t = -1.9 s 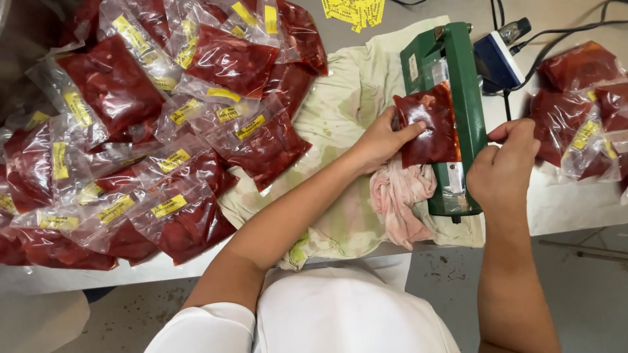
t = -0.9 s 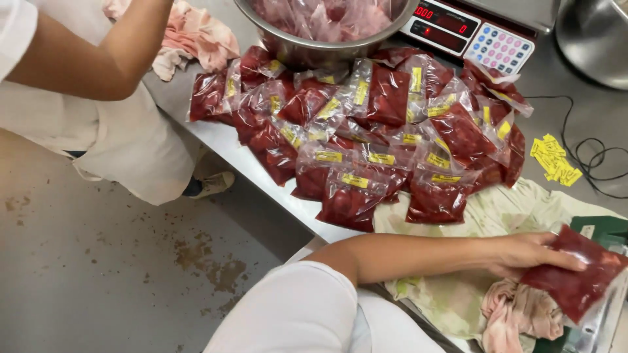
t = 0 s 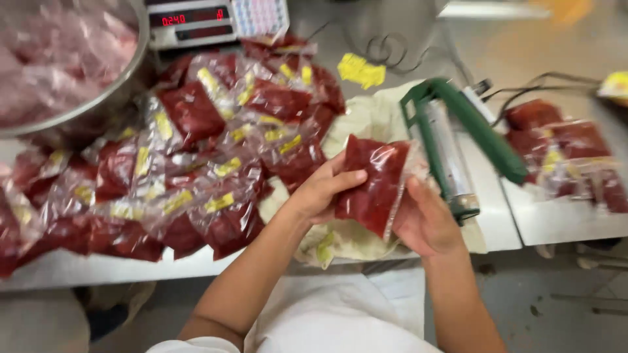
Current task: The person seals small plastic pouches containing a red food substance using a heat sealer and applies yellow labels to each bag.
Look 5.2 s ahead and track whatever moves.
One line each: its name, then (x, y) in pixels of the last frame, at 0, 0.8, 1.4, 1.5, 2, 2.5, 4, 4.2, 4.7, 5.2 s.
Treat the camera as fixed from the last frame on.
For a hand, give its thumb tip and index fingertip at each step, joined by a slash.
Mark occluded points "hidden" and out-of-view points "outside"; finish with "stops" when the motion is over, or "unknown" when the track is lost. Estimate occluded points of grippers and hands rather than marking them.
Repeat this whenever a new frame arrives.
clear pouch of red food: (376, 184) (339, 193) (334, 197) (334, 197) (333, 197) (335, 202) (335, 202) (327, 198) stops
pink rag: (412, 195) (412, 195) (412, 195) (412, 195) (412, 195) (413, 169) (438, 182) (368, 215) (366, 195) (364, 201)
left hand: (367, 175)/(374, 150) (343, 205)/(347, 177) (342, 205)/(346, 182) (348, 223)/(352, 208) (355, 233)/(350, 227) (351, 255)/(355, 231) (384, 265)/(392, 245) (342, 254)/(352, 232) stops
right hand: (407, 173)/(384, 166) (368, 208)/(363, 215) (370, 205)/(364, 212) (369, 206)/(365, 211) (368, 204)/(366, 211) (404, 187)/(408, 167) (430, 180)/(465, 157) (352, 226)/(348, 204) (364, 194)/(361, 162) (357, 209)/(352, 181)

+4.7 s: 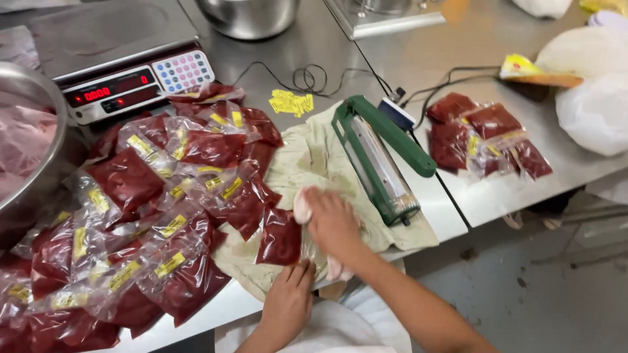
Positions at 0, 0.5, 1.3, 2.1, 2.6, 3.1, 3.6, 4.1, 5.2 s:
pink rag: (316, 221) (314, 227) (324, 224) (351, 240) (344, 252) (344, 246) (335, 250) (332, 248) (328, 248)
left hand: (306, 289)/(313, 261) (306, 290)/(312, 261) (304, 285)/(312, 267) (307, 254)/(301, 250) (305, 260)/(301, 262) (314, 249)/(305, 261) (307, 247)/(302, 253) (302, 245)/(299, 252) (305, 267)/(300, 269)
right hand: (314, 220)/(304, 190) (310, 237)/(298, 211) (320, 234)/(306, 215) (347, 237)/(339, 221) (341, 261)/(331, 239) (342, 252)/(332, 234) (328, 263)/(316, 248) (328, 263)/(312, 247) (324, 263)/(309, 260)

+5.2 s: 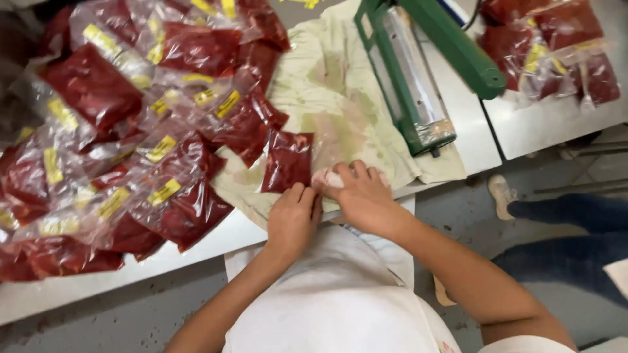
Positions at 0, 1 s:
right hand: (338, 196)/(322, 192) (337, 194)/(317, 171)

